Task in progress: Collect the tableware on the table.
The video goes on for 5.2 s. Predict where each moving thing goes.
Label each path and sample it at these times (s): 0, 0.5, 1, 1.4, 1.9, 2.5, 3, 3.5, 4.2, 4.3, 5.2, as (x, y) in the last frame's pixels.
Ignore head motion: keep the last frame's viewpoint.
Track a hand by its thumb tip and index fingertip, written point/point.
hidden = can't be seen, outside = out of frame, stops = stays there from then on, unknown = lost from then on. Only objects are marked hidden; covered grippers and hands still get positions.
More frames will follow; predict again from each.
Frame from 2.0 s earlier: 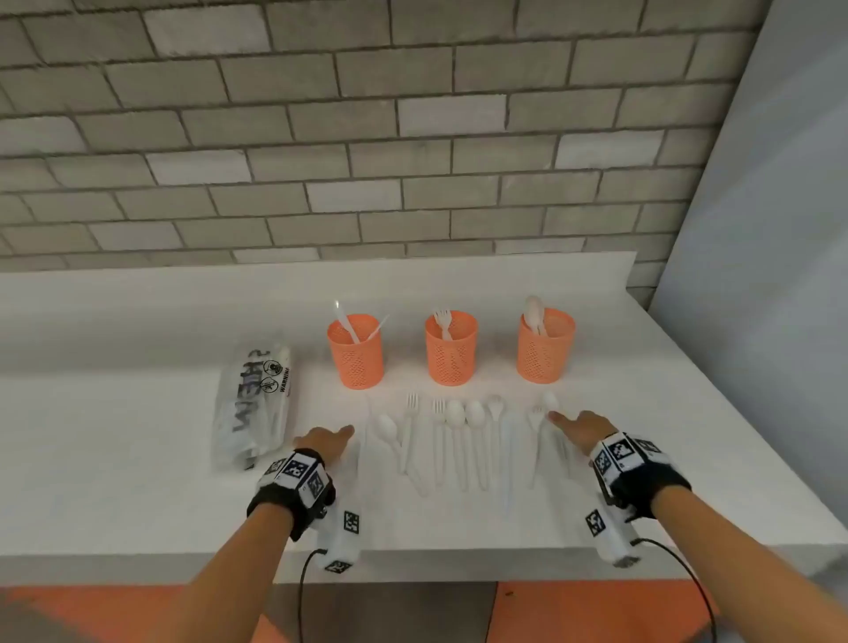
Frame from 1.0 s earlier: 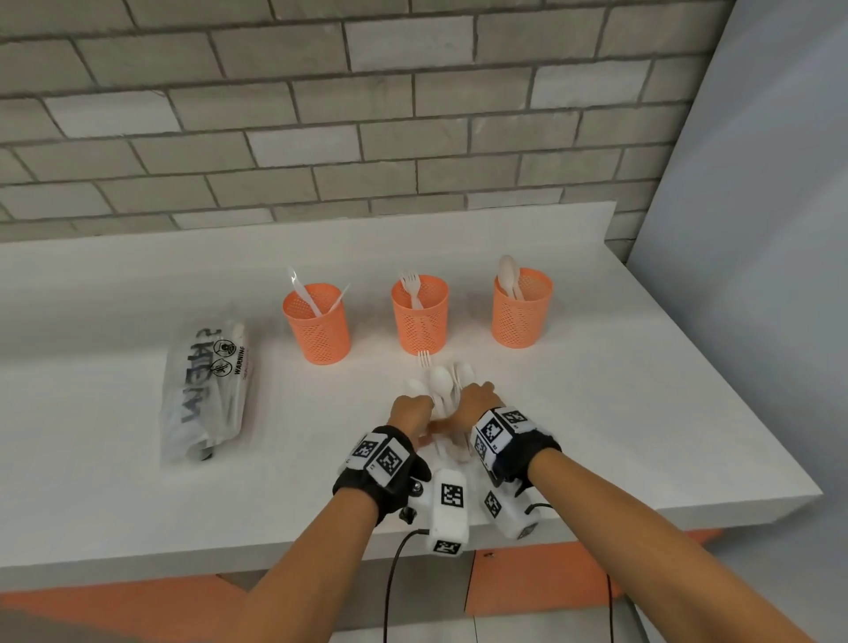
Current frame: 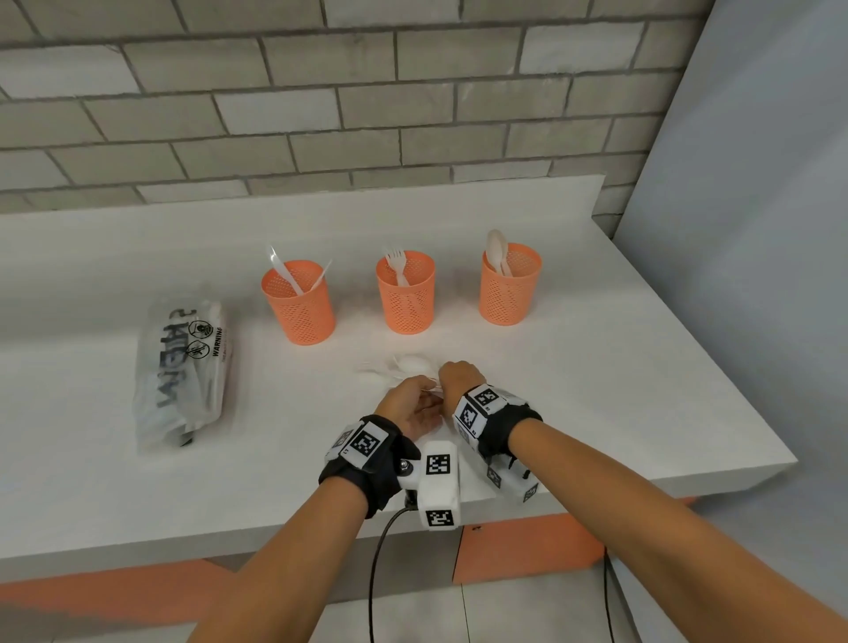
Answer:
bunch of white plastic cutlery: (416, 373) (422, 343) (456, 293) (448, 301) (448, 300) (457, 332) (429, 363) (425, 360) (461, 341) (463, 340) (479, 332)
white plastic knives: hidden hidden hidden hidden hidden hidden hidden (397, 302) (368, 245) (397, 270) (411, 271)
left hand: (438, 389)/(445, 392) (413, 385)/(422, 386) (414, 381)/(445, 399) (432, 364)/(456, 358) (433, 348)/(456, 338) (429, 342)/(430, 345) (407, 307)/(403, 305) (388, 275)/(384, 279) (394, 247)/(391, 260) (427, 274)/(413, 288) (432, 274)/(434, 293)
right hand: (445, 398)/(448, 382) (440, 368)/(450, 350) (433, 323)/(436, 305) (418, 321)/(430, 303) (407, 315)/(422, 305) (424, 337)/(430, 342) (389, 367)/(399, 374) (385, 364)/(399, 373) (428, 344)/(440, 352) (428, 345)/(443, 352) (449, 323)/(449, 332)

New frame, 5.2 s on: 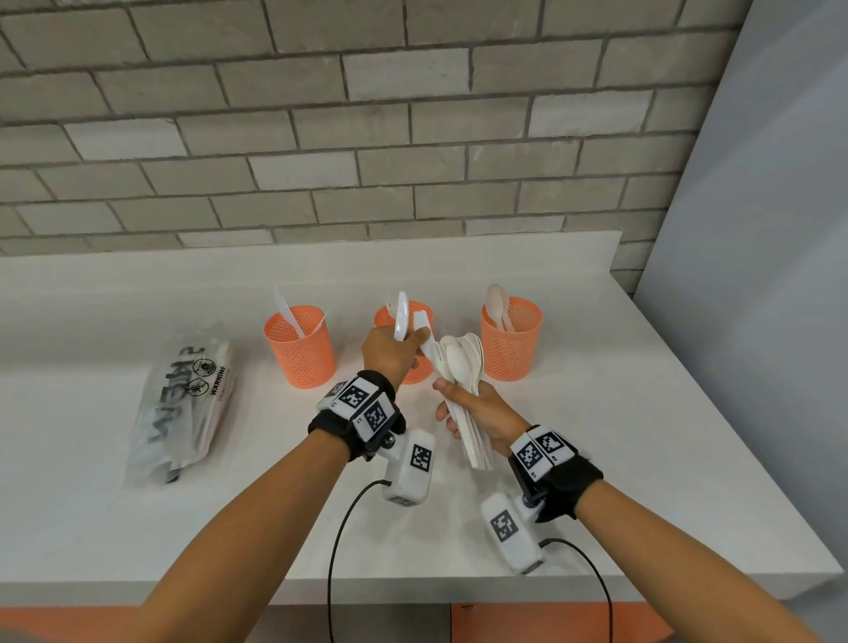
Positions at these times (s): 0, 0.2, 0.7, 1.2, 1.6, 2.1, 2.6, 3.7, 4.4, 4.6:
bunch of white plastic cutlery: (466, 388) (470, 389) (471, 389) (462, 389) (450, 392) (442, 381) (445, 382) (442, 401) (445, 375) (452, 369)
white plastic knives: (401, 322) (392, 311) (374, 307) (379, 353) (366, 321) (244, 222) (288, 294) (314, 319) stops
white plastic forks: hidden hidden hidden hidden hidden hidden hidden hidden (413, 383) (380, 373)
left hand: (423, 326)/(422, 345) (409, 310)/(412, 327) (379, 299)/(394, 314) (404, 322)/(398, 335) (370, 296)/(384, 320) (259, 209)/(267, 236) (300, 278)/(295, 284) (437, 362)/(419, 365) (413, 355)/(411, 357) (392, 342)/(389, 346)
right hand: (434, 378)/(434, 386) (439, 374)/(435, 383) (440, 378)/(436, 386) (433, 375)/(425, 385) (420, 376)/(414, 390) (409, 371)/(419, 381) (417, 364)/(427, 383) (417, 383)/(412, 391) (428, 381)/(427, 389) (436, 383)/(442, 388)

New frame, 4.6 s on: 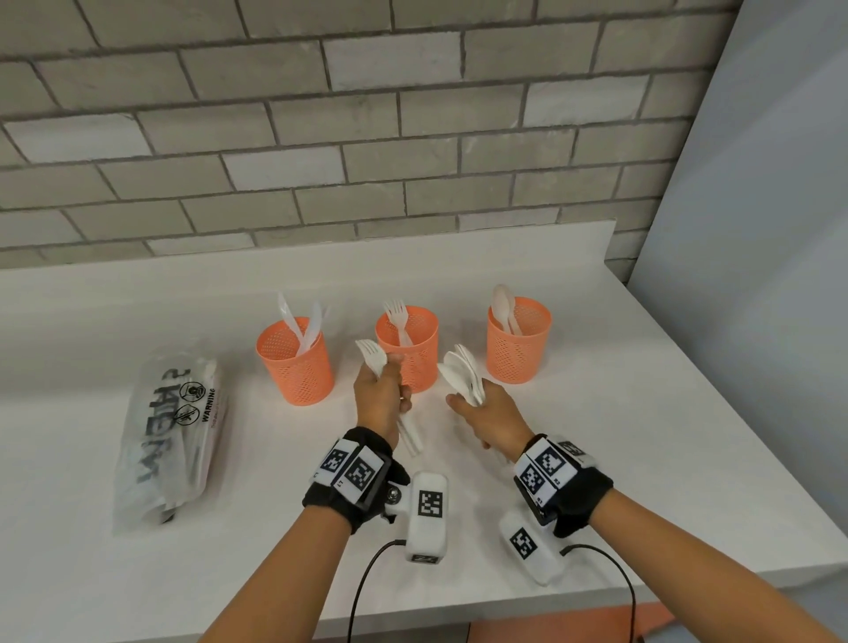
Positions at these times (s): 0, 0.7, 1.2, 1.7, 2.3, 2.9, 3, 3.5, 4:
bunch of white plastic cutlery: (465, 379) (467, 381) (462, 384) (544, 308) (544, 277) (521, 301) stops
white plastic forks: (386, 384) (439, 372) (416, 378) (385, 324) (391, 298) (411, 315) stops
left hand: (400, 355)/(399, 361) (460, 372)/(457, 369) (441, 367)/(438, 375) (392, 302)/(404, 293) (401, 288)/(402, 300) (408, 303)/(397, 285) (409, 300)/(398, 291) (389, 300)/(394, 282) unknown
right hand: (449, 395)/(456, 400) (455, 399)/(462, 392) (449, 404)/(454, 400) (514, 311)/(529, 322) (522, 267)/(530, 281) (513, 292)/(519, 272) (511, 291)/(524, 270) (509, 313)/(494, 300) unknown

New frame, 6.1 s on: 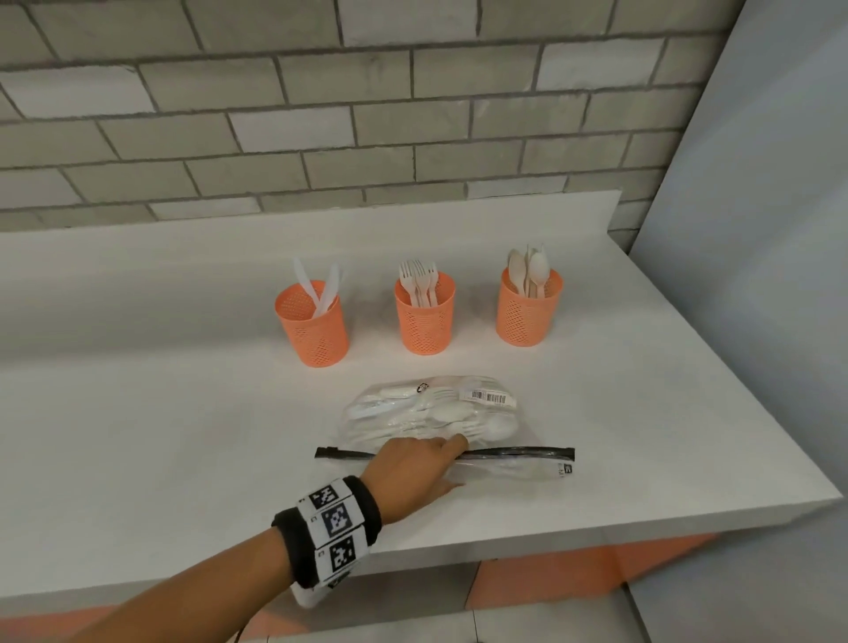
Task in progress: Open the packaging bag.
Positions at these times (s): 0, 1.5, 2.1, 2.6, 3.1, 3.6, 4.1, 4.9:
clear zip packaging bag: hidden hidden (463, 371) (462, 373) (442, 362) (457, 367) (468, 374) (453, 397)

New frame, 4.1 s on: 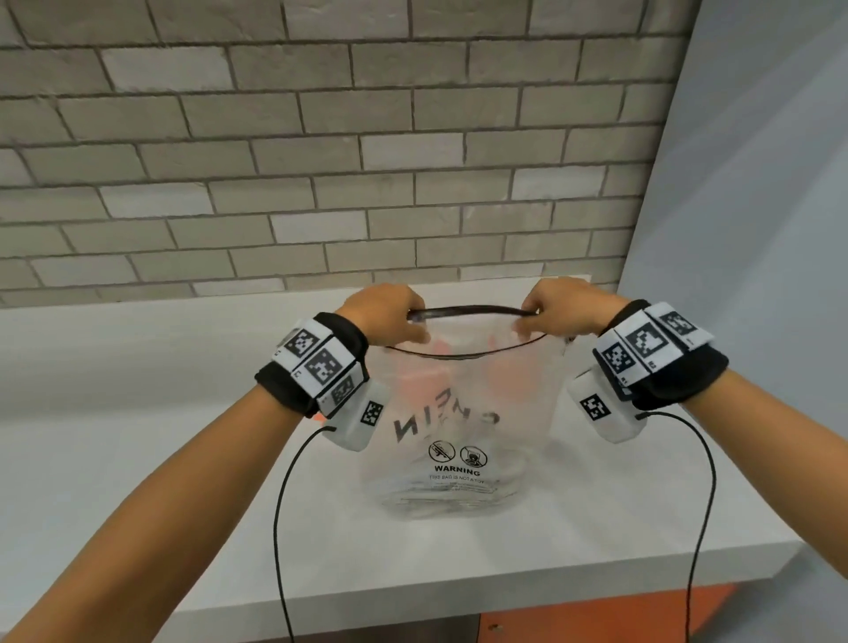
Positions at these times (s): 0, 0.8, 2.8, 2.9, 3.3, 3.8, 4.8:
clear zip packaging bag: (457, 414) (448, 445) hidden (460, 439) (457, 448) (462, 454) (508, 462)
bundle of white plastic spoons and other cutlery: (448, 488) (452, 487) hidden (458, 435) (457, 447) (459, 455) (512, 452)
left hand: (431, 328)/(417, 323) (384, 420)/(379, 431) unknown
right hand: (508, 322)/(522, 334) (490, 389)/(475, 375) unknown

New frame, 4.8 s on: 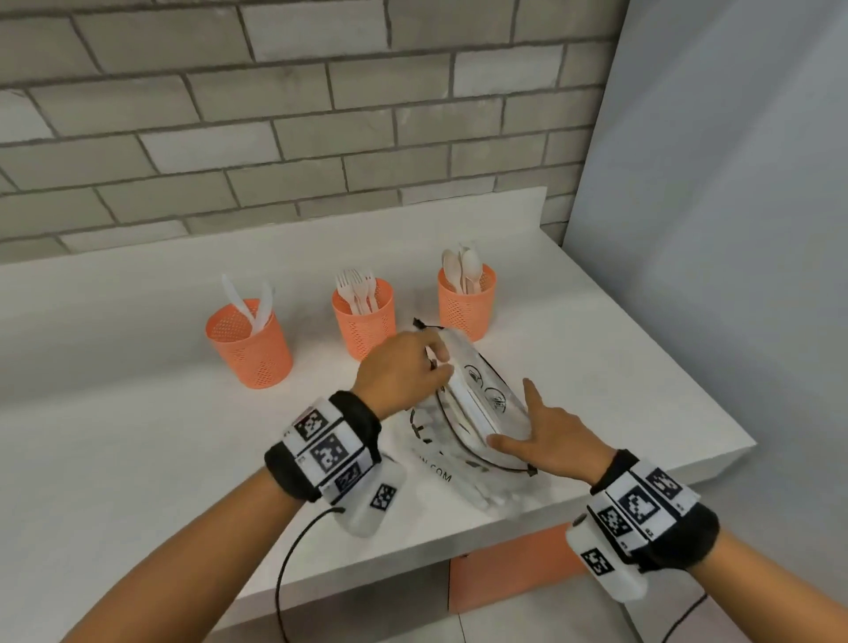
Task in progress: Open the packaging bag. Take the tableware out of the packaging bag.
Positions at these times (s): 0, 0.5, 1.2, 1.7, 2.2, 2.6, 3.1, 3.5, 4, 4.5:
clear zip packaging bag: (466, 418) (458, 407) (419, 416) (416, 424) (410, 412) (421, 402) (414, 393) (407, 390) stops
bundle of white plastic spoons and other cutlery: (470, 407) (445, 387) (416, 420) (418, 437) (416, 415) (425, 406) (402, 397) (392, 386) stops
left hand: (451, 365)/(445, 360) (385, 383)/(403, 375) (331, 493)/(352, 437) (324, 488)/(363, 466) (336, 439)/(352, 409) (346, 443)/(358, 389) (348, 423)/(364, 364) (346, 412)/(362, 360) (344, 408)/(360, 358) (340, 403)/(360, 354)
right hand: (484, 432)/(525, 374) (531, 388)/(515, 361) (533, 428)/(479, 409) (498, 415)/(472, 419) (480, 391)/(449, 373) (495, 388)/(462, 361) (413, 421)/(409, 371) (412, 418)/(403, 365) (404, 393)/(411, 358) (406, 396)/(405, 358)

